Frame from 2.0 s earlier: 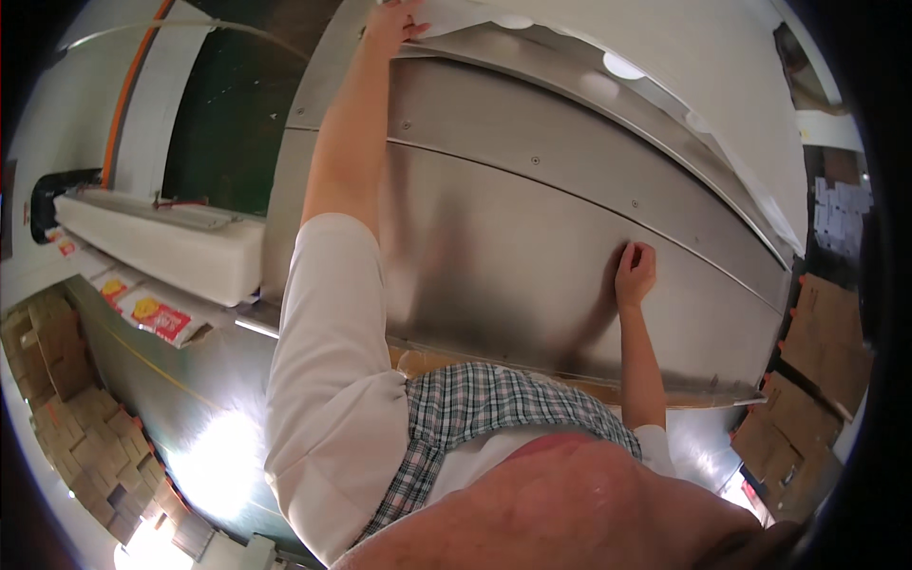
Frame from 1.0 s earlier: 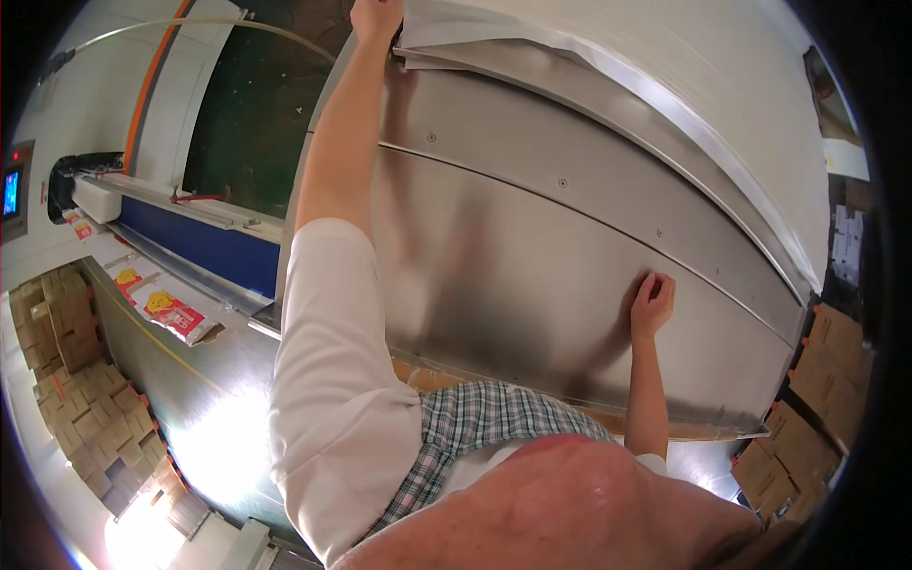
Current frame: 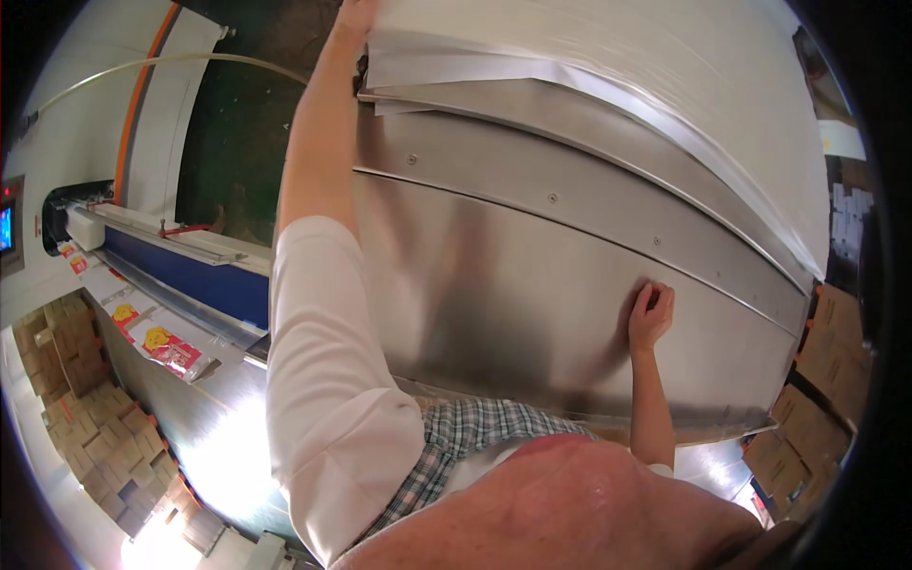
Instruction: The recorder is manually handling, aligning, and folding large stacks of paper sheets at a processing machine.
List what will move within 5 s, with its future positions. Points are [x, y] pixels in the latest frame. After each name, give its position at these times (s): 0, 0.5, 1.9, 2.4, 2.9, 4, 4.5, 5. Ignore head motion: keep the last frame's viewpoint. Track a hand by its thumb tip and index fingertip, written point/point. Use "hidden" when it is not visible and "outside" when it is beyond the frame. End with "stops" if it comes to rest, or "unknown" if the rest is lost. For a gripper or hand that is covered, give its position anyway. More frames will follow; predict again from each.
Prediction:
long stack of white paper sheets: [606, 68] [647, 85] [729, 173] [729, 180] [670, 216] [631, 353] [632, 320] [633, 320]
left hand: outside [545, 63]/[550, 19] [393, 83]/[410, 21] [384, 51]/[395, 11] [336, 125]/[316, 72] [324, 311]/[346, 263] [460, 259]/[478, 235] [486, 355]/[488, 334]
right hand: [651, 285]/[653, 288] [652, 282]/[653, 284] [788, 239]/[787, 193] [808, 254]/[816, 235] [844, 312]/[853, 301] [769, 386]/[767, 359] [771, 376]/[771, 355] [736, 322]/[735, 309]

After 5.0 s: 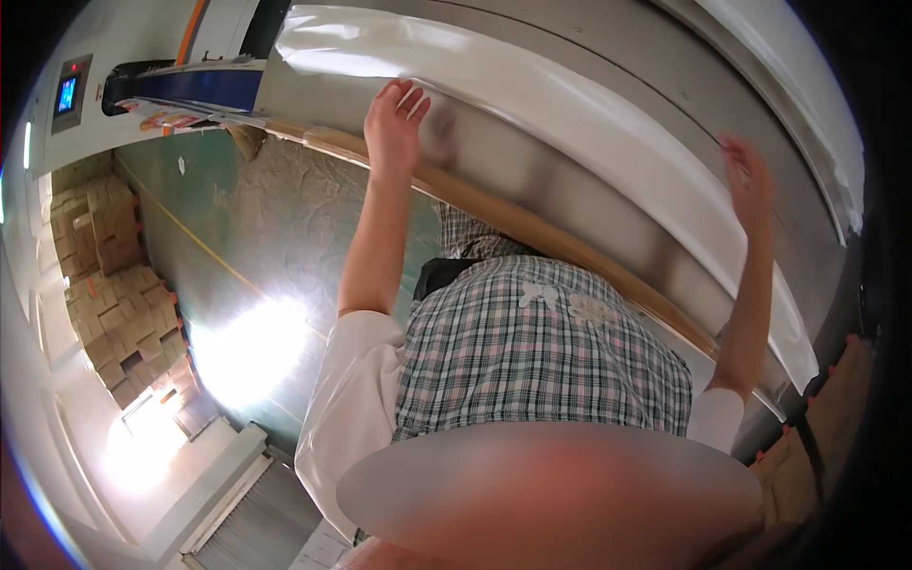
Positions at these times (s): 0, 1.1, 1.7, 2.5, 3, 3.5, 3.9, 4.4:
long stack of white paper sheets: [584, 121] [467, 52] [483, 70] [471, 58] [444, 64] [534, 120] [577, 147] [652, 173]
left hand: [389, 91]/[399, 80] [296, 25]/[313, 14] [325, 4]/outside [331, 67]/[334, 70] [275, 37]/[279, 35] [368, 26]/[365, 36] [276, 53]/[273, 56] [396, 54]/[386, 47]
right hand: [730, 156]/[724, 137] outside [342, 23]/[332, 14] [324, 29]/[359, 22] [316, 28]/outside [542, 113]/[540, 98] [740, 253]/[743, 237] [799, 302]/[804, 294]

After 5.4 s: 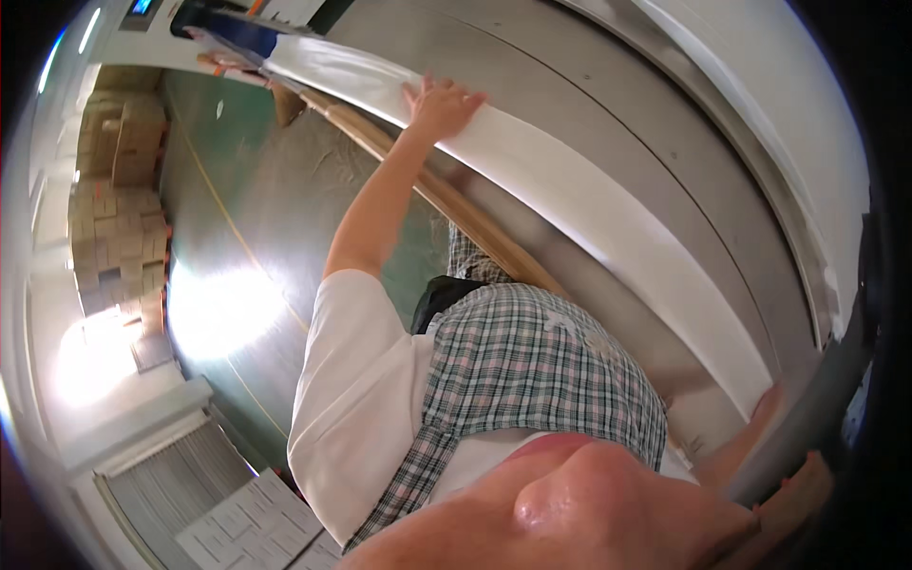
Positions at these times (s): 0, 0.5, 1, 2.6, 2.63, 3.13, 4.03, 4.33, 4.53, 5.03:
long stack of white paper sheets: [563, 185] [550, 200] [453, 133] [302, 61] [299, 56] [210, 4] stops
left hand: [475, 96]/[462, 92] [438, 96]/[430, 80] [439, 112]/[432, 95] [367, 92]/[361, 72] [364, 92]/[359, 72] [423, 141]/[433, 133] [466, 157]/[471, 160] [470, 153]/[477, 154] [479, 148]/[488, 149] outside
right hand: [776, 384]/[779, 381] [739, 374]/[741, 365] [661, 285]/[663, 265] [414, 104]/[433, 96] [412, 105]/[430, 97] [617, 242]/[629, 239] [625, 311]/[628, 312] [629, 308]/[635, 308] [632, 330]/[640, 328] [628, 332]/[631, 331]

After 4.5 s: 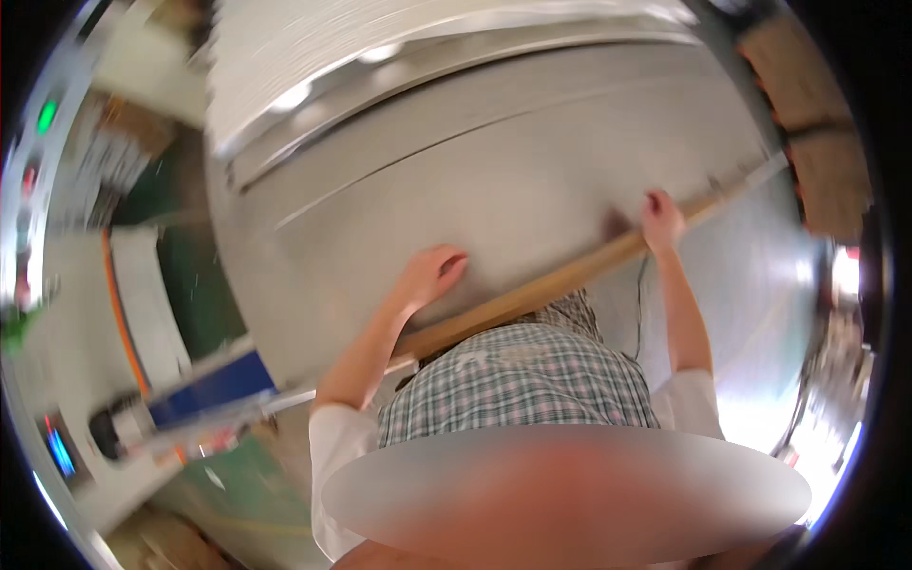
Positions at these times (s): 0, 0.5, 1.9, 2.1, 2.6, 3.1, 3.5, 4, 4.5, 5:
long stack of white paper sheets: hidden [376, 34] [366, 55] [368, 55] [359, 60] [379, 46] [386, 56] [413, 56] [480, 33] [508, 32]
left hand: [463, 263]/[463, 256] [293, 175]/[295, 176] [207, 156]/[209, 152] [207, 151]/[211, 149] [205, 160]/[210, 158] [314, 101]/[294, 83] [314, 129]/[300, 96] [302, 148]/[274, 115] [251, 197]/[235, 159] [243, 202]/[228, 172]
right hand: [650, 202]/[650, 194] [650, 206]/[649, 203] [660, 214]/[658, 211] [663, 216]/[660, 213] [656, 212]/[655, 211] [658, 213]/[656, 211] [459, 82]/[457, 77] [402, 54]/[408, 36] [626, 32]/[597, 7] [646, 27]/[635, 4]

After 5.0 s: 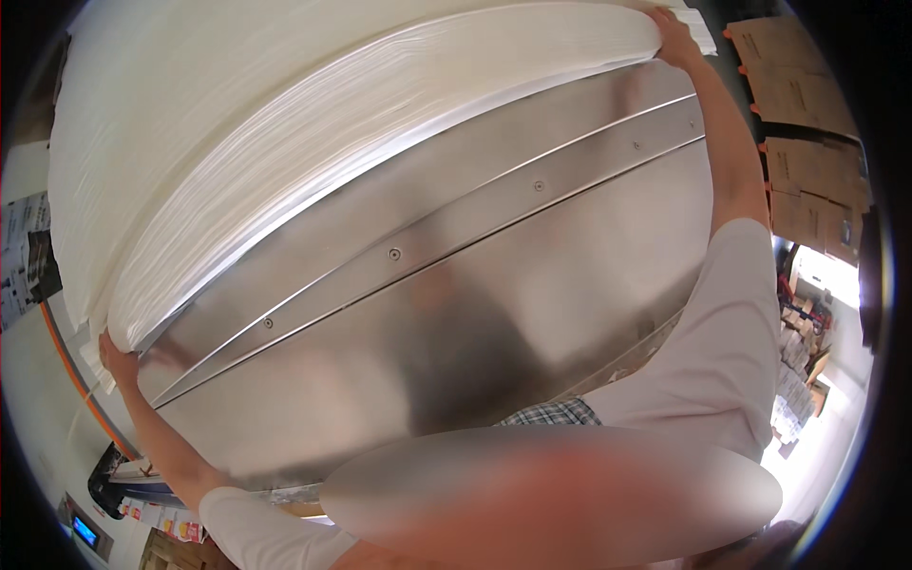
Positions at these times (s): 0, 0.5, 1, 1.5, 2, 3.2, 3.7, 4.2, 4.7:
long stack of white paper sheets: [363, 107] [339, 171] [419, 423] [414, 420] [389, 342] [315, 431] [268, 451] [247, 469] [258, 448]
left hand: [132, 346]/[107, 323] [92, 378]/[66, 380] [207, 483]/[184, 481] [238, 489]/[213, 473] [199, 420]/[198, 399] [227, 470]/[218, 469] [239, 484]/[228, 487] [180, 475]/[176, 479] [204, 482]/[204, 469]
right hand: [650, 53]/[642, 10] [740, 56]/[746, 30] [726, 220]/[734, 199] [710, 251]/[703, 227] [708, 187]/[683, 172] [228, 443]/[220, 438] [185, 418]/[179, 409] [157, 435]/[148, 424] [161, 425]/[144, 410]

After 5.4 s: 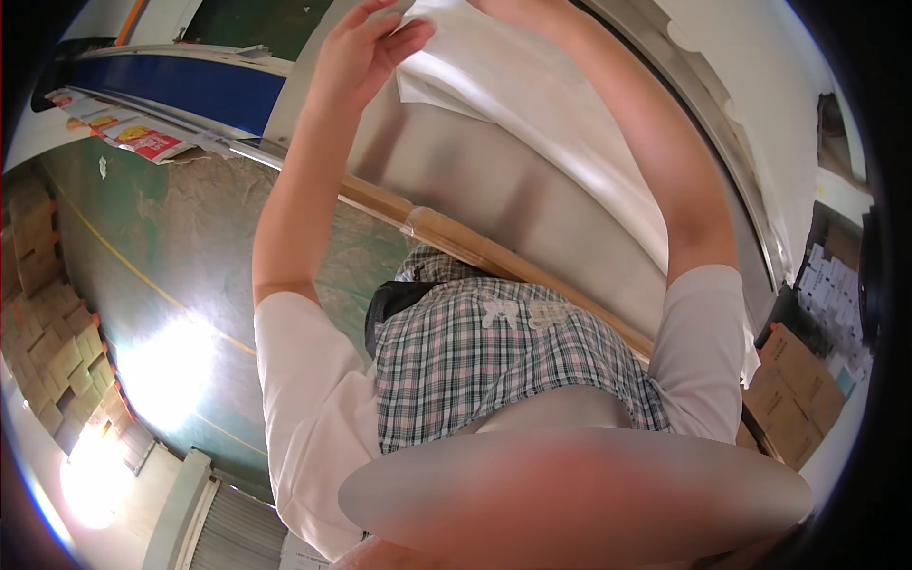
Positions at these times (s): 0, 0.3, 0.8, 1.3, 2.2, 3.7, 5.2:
long stack of white paper sheets: [591, 135] [600, 133] [602, 152] [608, 155] [563, 126] [617, 226] [689, 269]
left hand: [392, 16]/outside outside [413, 22]/outside [456, 17]/outside [408, 95]/[403, 103] [287, 60]/[275, 61] [518, 130]/[486, 108]
right hand: outside [431, 49]/[412, 28] [663, 196]/[665, 177] [631, 172]/[632, 145] [434, 39]/[452, 43] [712, 300]/[715, 287] [758, 333]/[754, 332]

